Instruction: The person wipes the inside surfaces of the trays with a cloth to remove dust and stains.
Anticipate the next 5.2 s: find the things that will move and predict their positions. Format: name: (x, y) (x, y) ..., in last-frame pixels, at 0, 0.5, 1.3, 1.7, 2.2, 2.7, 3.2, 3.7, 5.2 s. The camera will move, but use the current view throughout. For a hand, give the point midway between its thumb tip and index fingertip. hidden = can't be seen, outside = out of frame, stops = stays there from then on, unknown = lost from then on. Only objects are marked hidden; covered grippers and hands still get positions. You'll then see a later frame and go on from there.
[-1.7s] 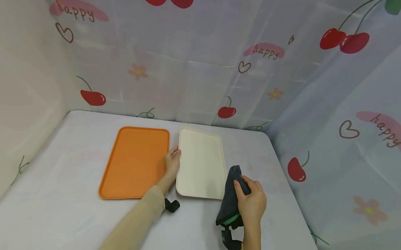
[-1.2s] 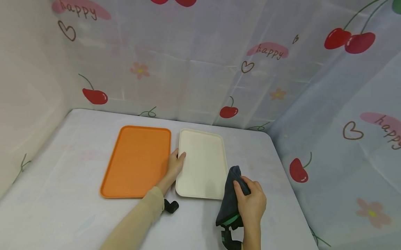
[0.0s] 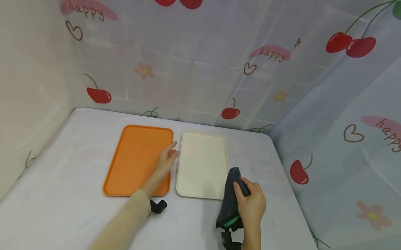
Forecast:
orange tray: (140, 160) (140, 160) (140, 160) (140, 160) (139, 161) (137, 160) (136, 159) (140, 155) (180, 156)
dark grey and green cloth: (231, 199) (230, 197) (229, 196) (227, 197) (220, 197) (221, 198) (220, 198) (219, 195) (210, 145)
left hand: (179, 147) (139, 138) (113, 143) (119, 146) (118, 148) (115, 146) (116, 146) (115, 142) (154, 143)
right hand: (240, 180) (239, 179) (236, 178) (234, 179) (228, 179) (227, 179) (226, 179) (226, 177) (220, 127)

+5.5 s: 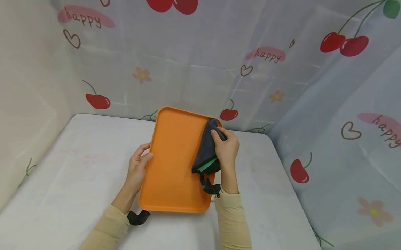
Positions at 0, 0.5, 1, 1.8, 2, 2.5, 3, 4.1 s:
dark grey and green cloth: (207, 147) (196, 147) (182, 146) (169, 150) (169, 150) (174, 151) (193, 151) (202, 153)
right hand: (216, 129) (203, 127) (186, 125) (171, 129) (171, 129) (177, 129) (199, 131) (209, 134)

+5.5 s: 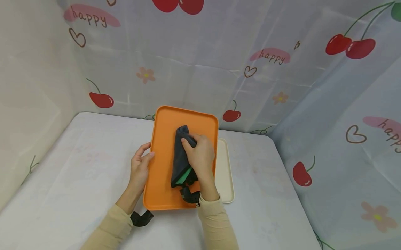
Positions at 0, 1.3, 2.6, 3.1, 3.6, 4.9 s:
orange tray: (182, 158) (184, 160) (177, 155) stops
dark grey and green cloth: (182, 158) (165, 164) (194, 161) (201, 163) (200, 163) (183, 168)
left hand: (156, 147) (158, 149) (151, 144) stops
right hand: (187, 136) (165, 142) (199, 142) (207, 142) (208, 144) (188, 147)

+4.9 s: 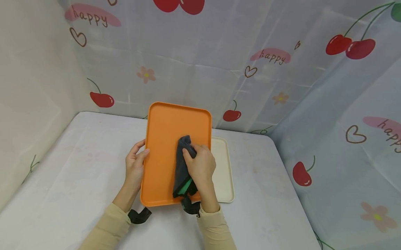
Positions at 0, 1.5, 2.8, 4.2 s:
dark grey and green cloth: (183, 167) (160, 172) (192, 172) (195, 179)
left hand: (150, 144) (154, 145) (145, 141) (143, 140)
right hand: (188, 146) (161, 151) (197, 152) (201, 159)

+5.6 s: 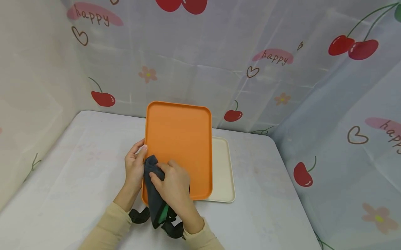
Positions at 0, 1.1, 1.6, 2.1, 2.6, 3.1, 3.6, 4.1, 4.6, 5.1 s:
orange tray: (178, 152) (176, 152) (173, 150) (170, 149) (170, 149) (171, 149) (172, 149) (176, 151) stops
dark grey and green cloth: (154, 191) (169, 191) (189, 188) (197, 189) (195, 190) (185, 194) (172, 199) (155, 205) (154, 213) (156, 216)
left hand: (148, 142) (146, 141) (143, 140) (140, 139) (140, 138) (139, 139) (142, 140) (146, 142) stops
right hand: (155, 170) (171, 170) (194, 167) (204, 168) (202, 170) (190, 174) (174, 177) (155, 182) (150, 192) (154, 197)

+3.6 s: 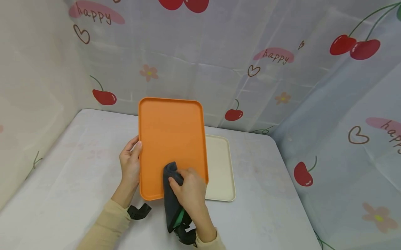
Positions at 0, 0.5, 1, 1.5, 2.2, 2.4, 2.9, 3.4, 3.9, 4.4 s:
orange tray: (173, 148) (177, 149) (176, 148) (177, 148) (173, 148) (172, 148) (171, 148) (161, 148) (142, 155) (142, 157)
dark grey and green cloth: (172, 197) (156, 203) (154, 210) (157, 214) (187, 208) (195, 206) (200, 205) (212, 195) (252, 176) (252, 178)
left hand: (143, 138) (147, 140) (147, 139) (148, 139) (143, 138) (143, 137) (143, 138) (132, 136) (115, 142) (120, 142)
right hand: (174, 176) (155, 180) (150, 190) (154, 195) (186, 187) (197, 185) (202, 184) (214, 174) (256, 159) (253, 161)

